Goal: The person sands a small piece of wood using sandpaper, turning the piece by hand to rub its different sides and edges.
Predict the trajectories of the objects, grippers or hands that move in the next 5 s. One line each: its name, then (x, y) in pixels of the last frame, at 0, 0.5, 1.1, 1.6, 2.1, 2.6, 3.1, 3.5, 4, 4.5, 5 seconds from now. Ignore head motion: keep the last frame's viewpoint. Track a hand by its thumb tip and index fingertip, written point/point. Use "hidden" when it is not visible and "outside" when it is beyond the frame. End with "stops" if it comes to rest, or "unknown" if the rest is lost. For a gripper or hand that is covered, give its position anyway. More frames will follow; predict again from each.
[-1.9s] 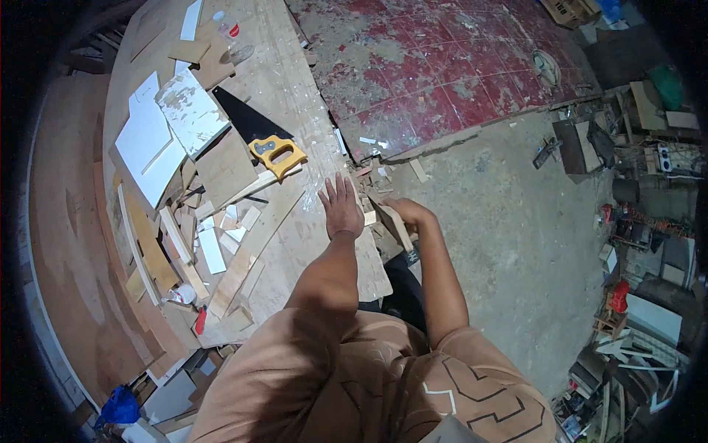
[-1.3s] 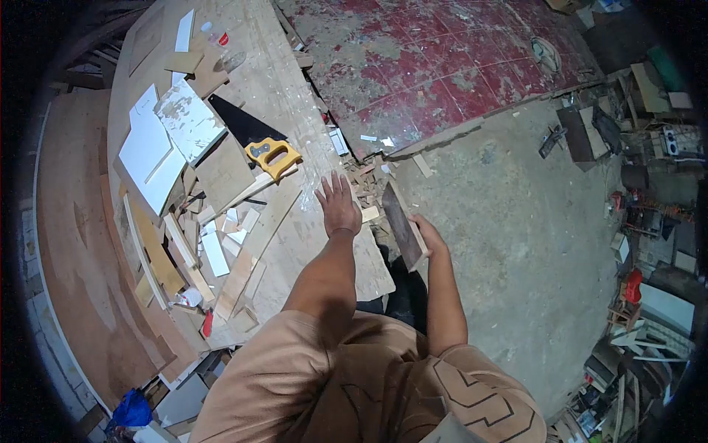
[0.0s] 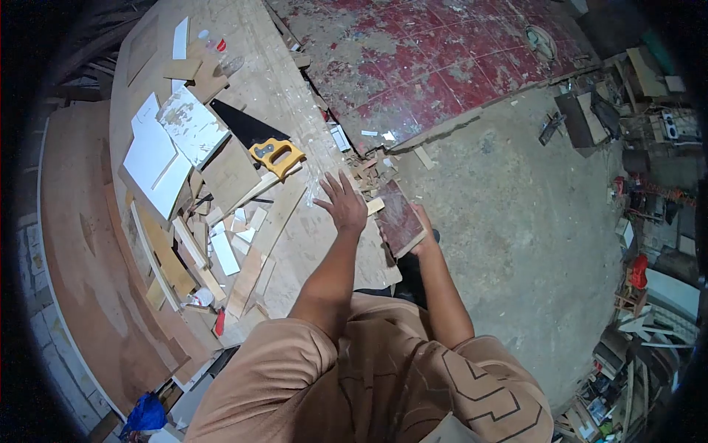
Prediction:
wooden sanding block with reddish sandpaper: (398, 220) (398, 217) (396, 217) (402, 217) (399, 221) (402, 220) (394, 216) (394, 220) (390, 211) (391, 194) (392, 188)
right hand: (410, 200)/(385, 206) (406, 193)/(387, 202) (396, 190)/(387, 207) (389, 189)/(390, 211) (395, 190)/(388, 211) (391, 190)/(389, 213) (392, 187)/(384, 206) (395, 195)/(388, 213) (394, 201)/(385, 203) (387, 195)/(392, 174) (391, 191)/(395, 173)

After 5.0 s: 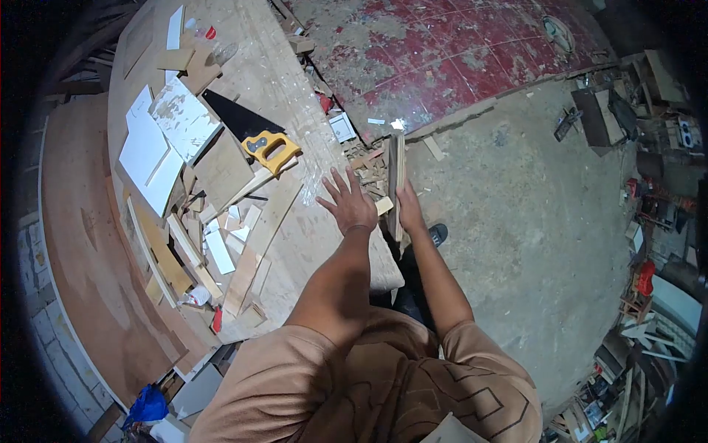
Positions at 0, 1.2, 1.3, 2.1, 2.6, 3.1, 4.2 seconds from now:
wooden sanding block with reddish sandpaper: (397, 186) (384, 172) (390, 184) (389, 190) (393, 184) (389, 186) (390, 194)
right hand: (396, 190)/(401, 169) (387, 174)/(388, 154) (389, 185)/(390, 163) (399, 177)/(390, 179) (395, 183)/(394, 169) (397, 181)/(389, 178) (380, 178)/(381, 175)

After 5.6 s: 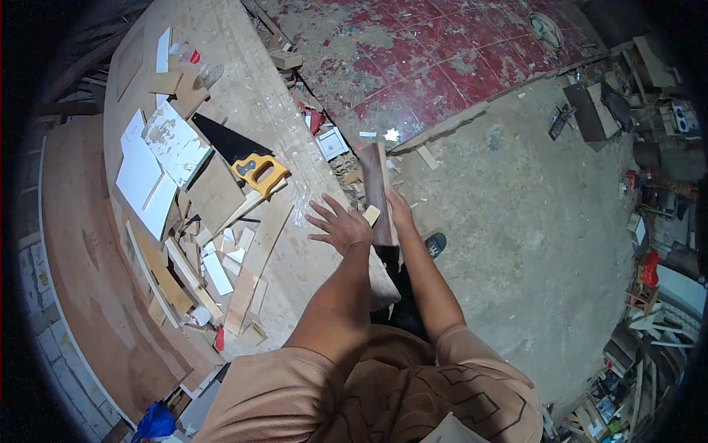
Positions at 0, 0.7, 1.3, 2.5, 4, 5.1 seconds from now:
wooden sanding block with reddish sandpaper: (378, 194) (383, 192) (383, 203) (384, 209) (391, 218) (375, 203)
right hand: (385, 195)/(379, 192) (386, 197)/(388, 181) (382, 208)/(385, 188) (382, 212)/(386, 192) (387, 212)/(382, 204) (367, 202)/(364, 199)

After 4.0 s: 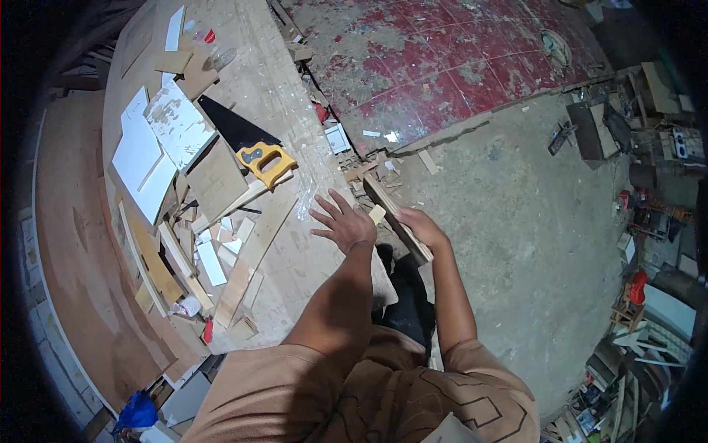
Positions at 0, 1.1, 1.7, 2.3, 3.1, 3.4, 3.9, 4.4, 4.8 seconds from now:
wooden sanding block with reddish sandpaper: (396, 219) (381, 203) (380, 207) (382, 195) (385, 200) (386, 195) (387, 194) (388, 173) (382, 183)
right hand: (393, 212)/(387, 204) (374, 201)/(370, 198) (369, 199)/(374, 201) (386, 194)/(381, 184) (403, 197)/(382, 193) (404, 191)/(383, 188) (393, 190)/(390, 182) (389, 180)/(398, 162) (392, 186)/(394, 170)

